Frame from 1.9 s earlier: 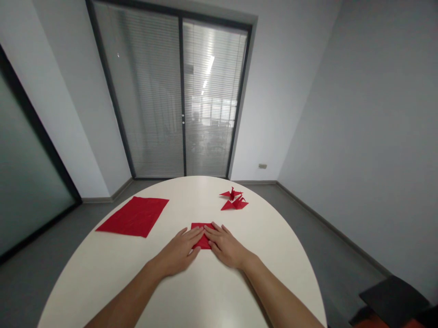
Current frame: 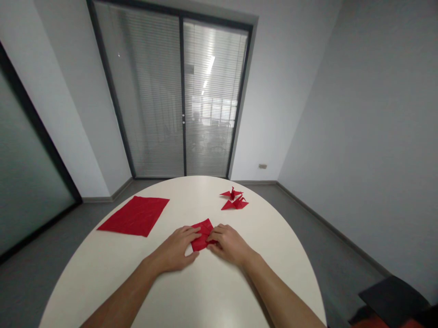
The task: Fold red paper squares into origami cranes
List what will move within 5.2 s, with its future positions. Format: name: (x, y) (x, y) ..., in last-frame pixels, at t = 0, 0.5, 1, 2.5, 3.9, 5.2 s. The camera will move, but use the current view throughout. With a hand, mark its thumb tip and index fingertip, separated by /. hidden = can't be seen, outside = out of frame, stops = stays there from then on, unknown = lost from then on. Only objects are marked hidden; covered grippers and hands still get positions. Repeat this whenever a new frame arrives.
left hand: (197, 253)/(204, 235) (196, 249)/(200, 238) (197, 233)/(201, 230) (203, 249)/(203, 230) (204, 248)/(209, 231) (204, 238)/(205, 223)
right hand: (209, 245)/(207, 244) (211, 241)/(210, 244) (213, 238)/(209, 236) (210, 250)/(209, 230) (213, 261)/(210, 238) (211, 243)/(207, 235)

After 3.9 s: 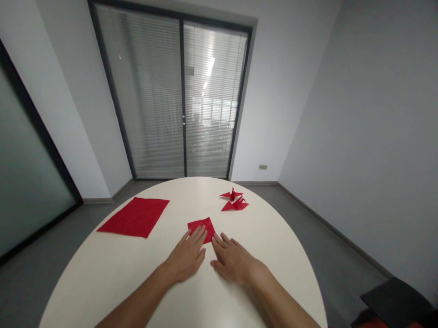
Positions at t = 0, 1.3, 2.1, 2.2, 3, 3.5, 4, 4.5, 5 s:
partly folded red origami paper: (202, 231) (207, 240) (208, 242) (208, 242) (208, 241) (209, 244) stops
left hand: (204, 250)/(209, 233) (203, 240)/(205, 225) (201, 241)/(205, 228) (200, 241)/(205, 228) (196, 243)/(205, 237) (197, 234)/(199, 235) (196, 233)/(196, 232) stops
right hand: (213, 264)/(210, 240) (211, 246)/(207, 237) (214, 241)/(209, 224) (216, 241)/(209, 225) (221, 236)/(216, 235) (216, 234)/(216, 232) (213, 233)/(214, 231) (213, 232)/(212, 227) (212, 238)/(212, 224)

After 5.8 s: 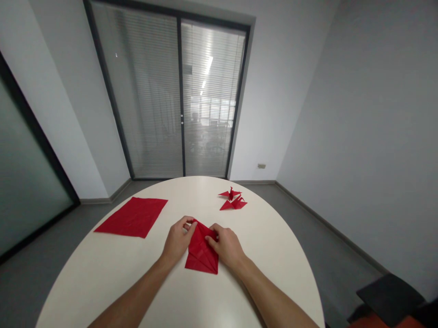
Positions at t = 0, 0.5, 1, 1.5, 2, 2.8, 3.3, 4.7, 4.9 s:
partly folded red origami paper: (203, 249) (203, 251) (201, 252) (198, 245) (202, 241) (201, 238) stops
left hand: (196, 222)/(196, 222) (194, 223)/(194, 223) (191, 223)/(188, 223) (186, 219)/(184, 220) (198, 239)/(201, 225) (189, 235)/(185, 219) (198, 242)/(199, 227) (193, 242)/(203, 230) (191, 243)/(203, 230)
right hand: (209, 238)/(209, 236) (211, 236)/(211, 232) (197, 253)/(204, 242) (202, 249)/(201, 241) (206, 242)/(200, 236) (199, 256)/(202, 233) (200, 259)/(204, 234) (204, 253)/(198, 235) (206, 253)/(198, 243)

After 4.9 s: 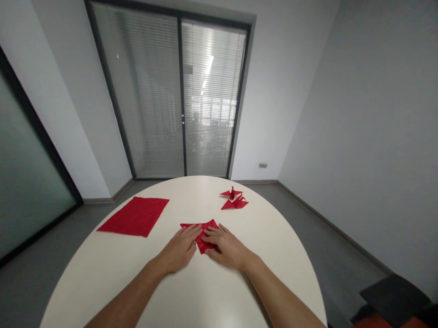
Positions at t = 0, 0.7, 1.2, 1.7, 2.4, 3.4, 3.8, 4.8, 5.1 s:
left hand: (193, 243)/(204, 230) (196, 236)/(199, 236) (195, 228)/(196, 223) (187, 226)/(185, 226) (203, 248)/(209, 233) (201, 245)/(207, 232) (200, 245)/(205, 230) (202, 242)/(202, 244) (202, 239)/(203, 244)
right hand: (208, 253)/(199, 243) (214, 226)/(212, 233) (213, 225)/(213, 229) (214, 229)/(217, 235) (208, 234)/(205, 223) (206, 251)/(215, 225) (209, 259)/(204, 237) (214, 244)/(215, 246) (217, 241)/(219, 245)

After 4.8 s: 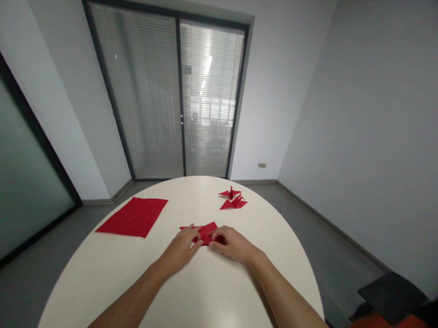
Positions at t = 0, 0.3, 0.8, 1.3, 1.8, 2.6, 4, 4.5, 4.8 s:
left hand: (201, 241)/(201, 244) (200, 239)/(201, 244) (199, 240)/(200, 243) (200, 238)/(200, 243) (199, 238)/(204, 230) (202, 242)/(202, 232) (198, 246)/(202, 234) (198, 246)/(206, 236) (199, 247)/(209, 246)
right hand: (212, 243)/(213, 245) (215, 240)/(217, 245) (217, 239)/(217, 244) (216, 238)/(218, 242) (212, 238)/(212, 239) (209, 247)/(205, 239) (223, 241)/(207, 233) (220, 237)/(214, 233) (218, 234)/(214, 235)

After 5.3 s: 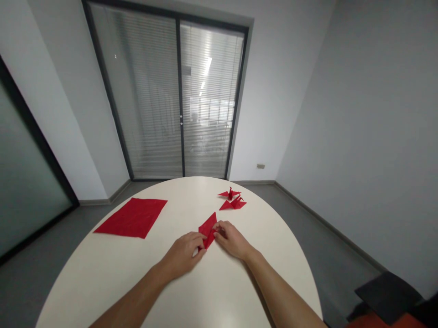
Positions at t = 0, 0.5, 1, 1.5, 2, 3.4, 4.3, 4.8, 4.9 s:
partly folded red origami paper: (208, 232) (208, 231) (208, 229) (209, 230) (206, 230) (198, 221) (198, 230) stops
left hand: (203, 249)/(204, 254) (204, 248)/(211, 246) (206, 251)/(214, 242) (206, 253)/(212, 244) (205, 255)/(211, 243) (198, 240)/(202, 240) (193, 238)/(199, 222) stops
right hand: (216, 234)/(214, 232) (217, 233)/(212, 231) (213, 235)/(208, 235) (213, 244)/(209, 224) (210, 249)/(207, 232) (204, 232)/(194, 223) (199, 245)/(195, 223) (205, 238)/(198, 223) (206, 239)/(198, 226)

